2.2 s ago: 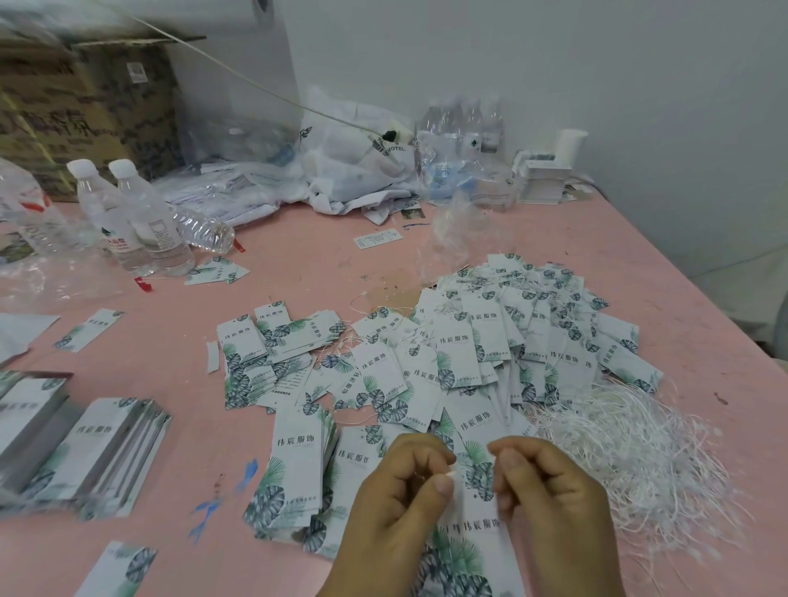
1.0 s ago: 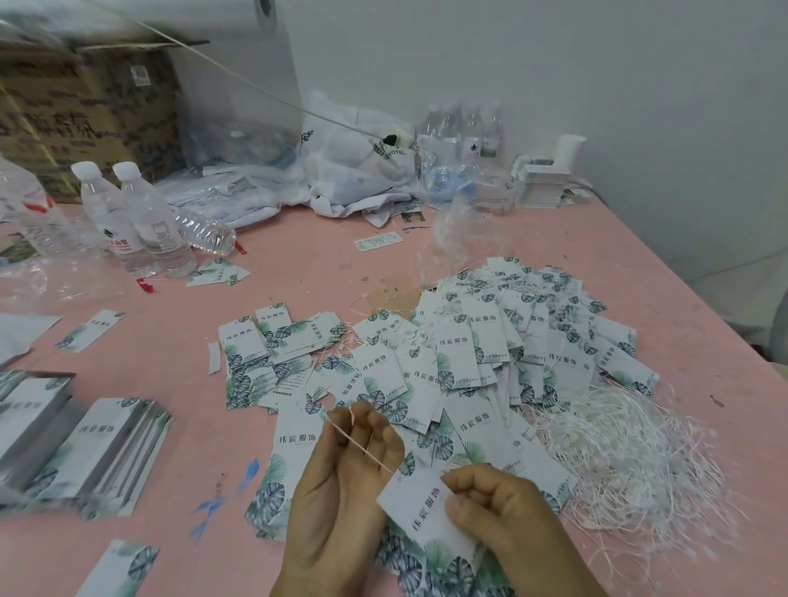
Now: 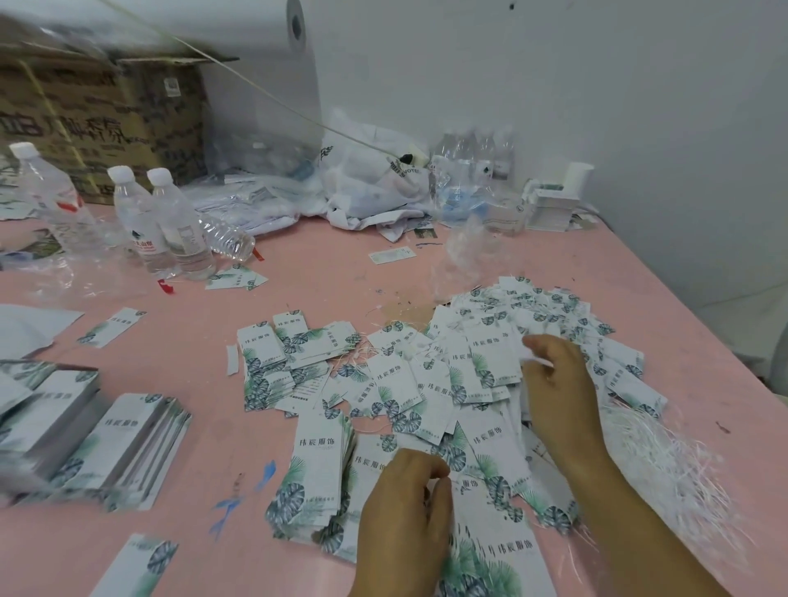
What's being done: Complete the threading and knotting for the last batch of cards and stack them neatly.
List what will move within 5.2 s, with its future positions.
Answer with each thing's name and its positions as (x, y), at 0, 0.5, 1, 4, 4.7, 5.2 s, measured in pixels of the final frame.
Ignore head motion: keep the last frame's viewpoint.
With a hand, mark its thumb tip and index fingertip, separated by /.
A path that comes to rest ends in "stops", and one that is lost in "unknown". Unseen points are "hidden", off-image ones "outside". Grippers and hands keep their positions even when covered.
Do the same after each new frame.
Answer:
set of leaf-print hang tags: hidden (474, 524) (481, 515) hidden (420, 492) (424, 502)
white tag string: hidden hidden hidden hidden (585, 498) (570, 426)
left hand: (449, 481)/(461, 487) (468, 508)/(452, 486) (437, 479)/(438, 480) unknown
right hand: (530, 358)/(518, 335) (492, 568)/(534, 548) (470, 500)/(510, 511) unknown

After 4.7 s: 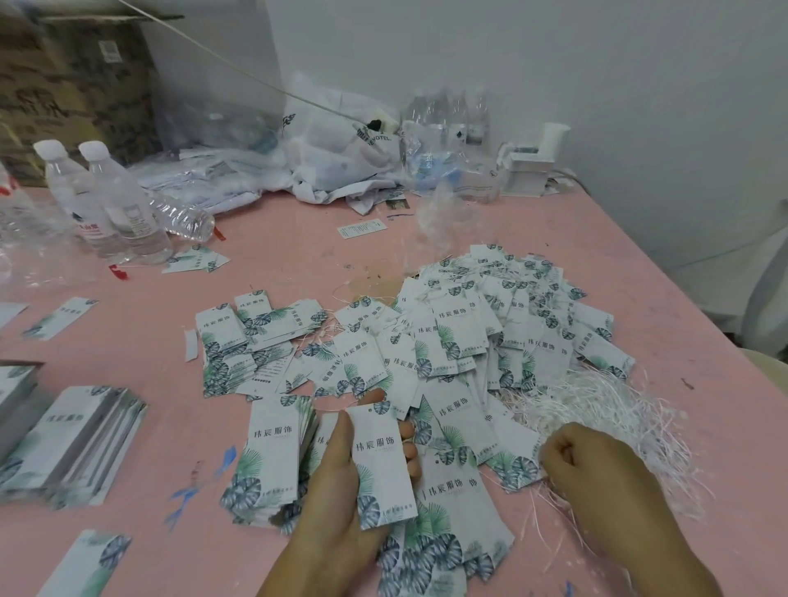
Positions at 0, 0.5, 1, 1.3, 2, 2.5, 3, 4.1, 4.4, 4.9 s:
set of leaf-print hang tags: (382, 465) (384, 475) (388, 502) (387, 506) (389, 510) (391, 513) (410, 492) (405, 487) stops
white tag string: (550, 462) (531, 391) (416, 435) (409, 441) (425, 456) (427, 435) (450, 441) (446, 448) (444, 449) (442, 435)
left hand: (355, 408)/(397, 396) (363, 410)/(392, 405) (412, 443)/(415, 428) (412, 437)/(412, 439) (416, 443)/(410, 446) (409, 455)/(429, 446) (413, 443)/(424, 418) (422, 449)/(405, 414) (422, 445)/(406, 415) (386, 418)/(377, 403)
right hand: (546, 450)/(547, 471) (527, 387)/(527, 404) (417, 445)/(413, 462) (413, 459)/(411, 471) (408, 461)/(401, 435) (425, 439)/(416, 442) (425, 437)/(418, 438) (419, 446)/(416, 438) (415, 449)/(412, 445) (478, 424)/(468, 422)

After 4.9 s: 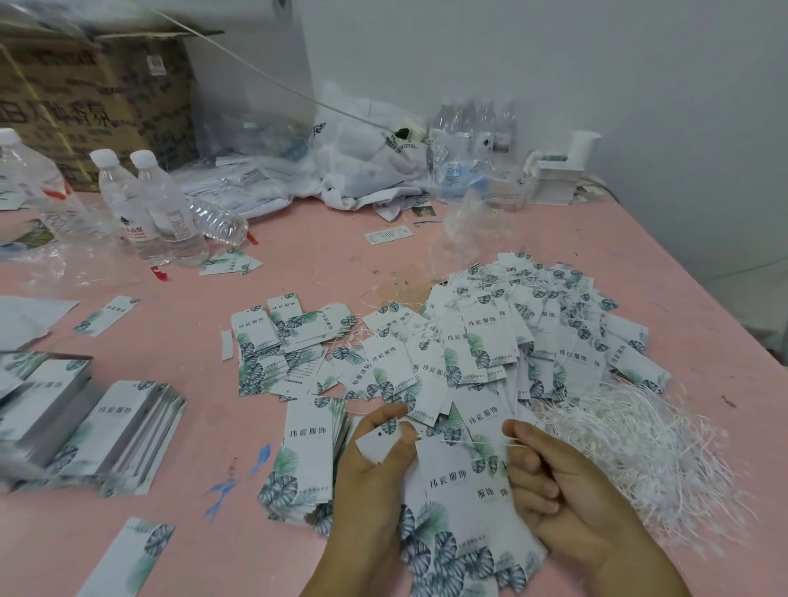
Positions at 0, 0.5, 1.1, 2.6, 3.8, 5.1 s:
set of leaf-print hang tags: (437, 490) (444, 494) (439, 493) (453, 509) (438, 485) (452, 455)
white tag string: (474, 443) (480, 432) (444, 454) (454, 449) (441, 428) (461, 445)
left hand: (420, 424)/(409, 408) (433, 435)/(422, 412) (442, 445)/(435, 421) (463, 452)/(458, 452) (375, 412)/(379, 420) (434, 443)/(441, 440)
right hand: (511, 433)/(500, 431) (530, 417)/(513, 414) (442, 460)/(438, 454) (453, 453)/(453, 455) (510, 438)/(491, 421) (476, 465)/(461, 446)

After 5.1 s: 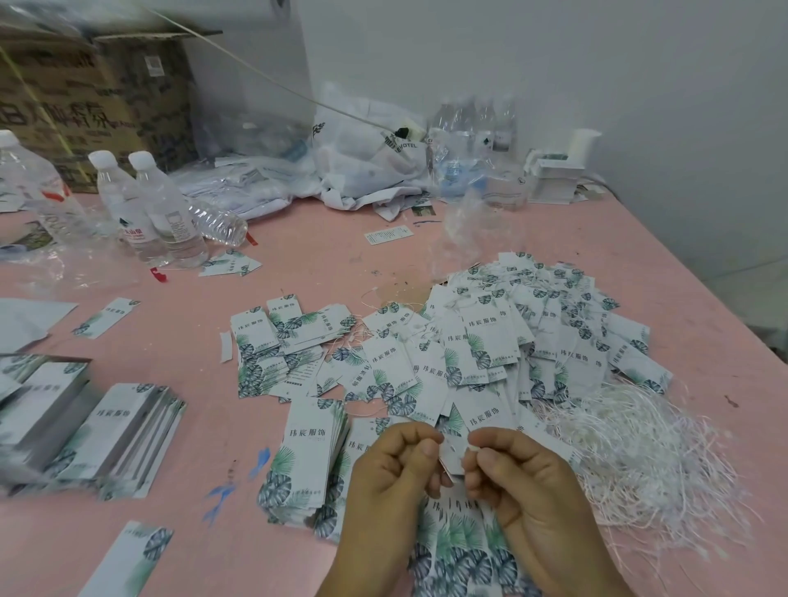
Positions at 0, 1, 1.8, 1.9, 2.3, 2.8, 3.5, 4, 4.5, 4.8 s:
set of leaf-print hang tags: (453, 458) (455, 474) (457, 482) (460, 481) (462, 483) (469, 452) (445, 495) (468, 475) (495, 437) (507, 322)
white tag string: (463, 448) (460, 457) (460, 462) (463, 462) (461, 467) (443, 463) (384, 441) hidden hidden hidden
left hand: (435, 445)/(442, 443) (456, 465)/(453, 452) (455, 470)/(456, 466) (458, 470)/(456, 466) (468, 473)/(463, 473) (447, 465)/(442, 468) (368, 422)/(363, 420) (457, 466)/(462, 469) (460, 466)/(464, 426) (440, 458)/(461, 459)
right hand: (478, 468)/(463, 448) (466, 467)/(459, 452) (456, 461)/(460, 452) (463, 472)/(468, 452) (464, 482)/(460, 464) (486, 452)/(489, 427) (451, 507)/(444, 489) (459, 453)/(449, 439) (484, 434)/(474, 417) (517, 295)/(528, 297)

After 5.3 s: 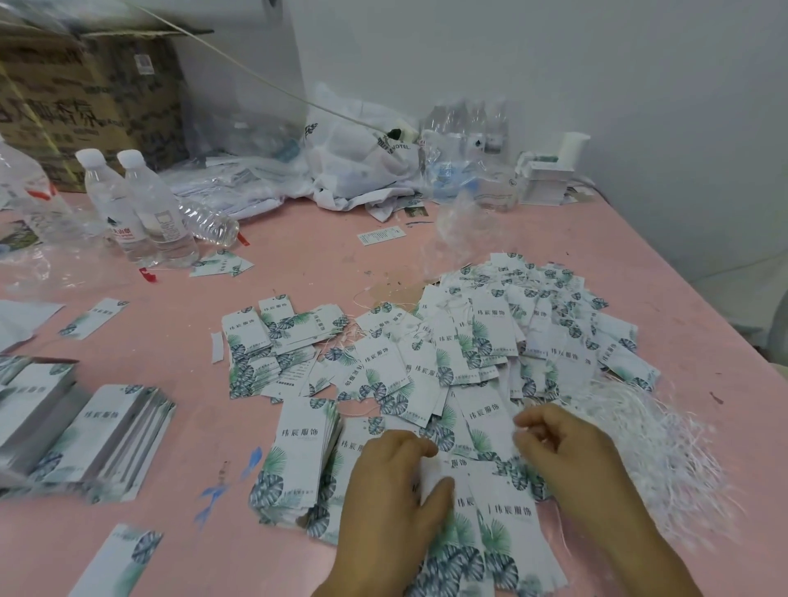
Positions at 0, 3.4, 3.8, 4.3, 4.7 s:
set of leaf-print hang tags: (451, 505) (412, 464) (417, 469) (420, 478) (424, 488)
white tag string: hidden hidden hidden (614, 392) (514, 425)
left hand: (453, 479)/(445, 446) (391, 430)/(426, 427) (410, 442)/(444, 442) (418, 451)/(451, 453) (432, 462)/(437, 426)
right hand: (513, 438)/(510, 430) (488, 449)/(478, 422) (587, 438)/(582, 438) (618, 395)/(617, 394) (522, 414)/(520, 413)

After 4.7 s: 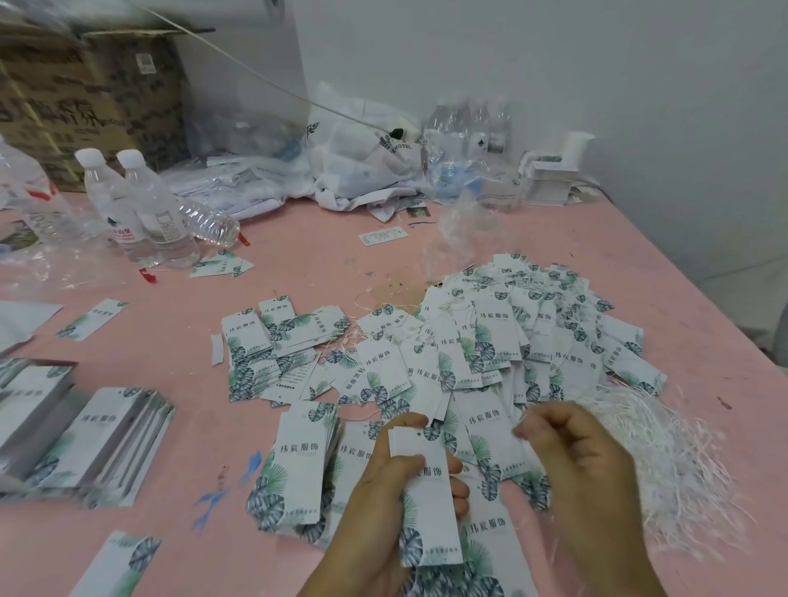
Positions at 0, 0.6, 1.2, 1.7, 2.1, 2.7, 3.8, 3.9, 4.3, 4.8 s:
set of leaf-print hang tags: (425, 496) (430, 532) (407, 511) (422, 525) (436, 535) (430, 531) (427, 523) (433, 522) (448, 522) (447, 518)
white tag string: (517, 431) (474, 471) (458, 445) (507, 452) (530, 464) (451, 479) (468, 466) (465, 467) (467, 461) (467, 456)
left hand: (433, 468)/(438, 431) (472, 484)/(463, 474) (420, 441)/(411, 452) (465, 481)/(453, 489) (477, 488)/(472, 504) (461, 470)/(463, 486) (428, 474)/(464, 470) (428, 478)/(466, 467) (457, 485)/(468, 446) (448, 471)/(459, 441)
right hand: (526, 420)/(524, 419) (456, 474)/(462, 470) (524, 487)/(497, 458) (565, 428)/(545, 423) (614, 409)/(610, 400) (456, 487)/(446, 473) (474, 468)/(479, 475) (470, 477)/(471, 478) (462, 473)/(468, 467) (467, 469)/(474, 460)

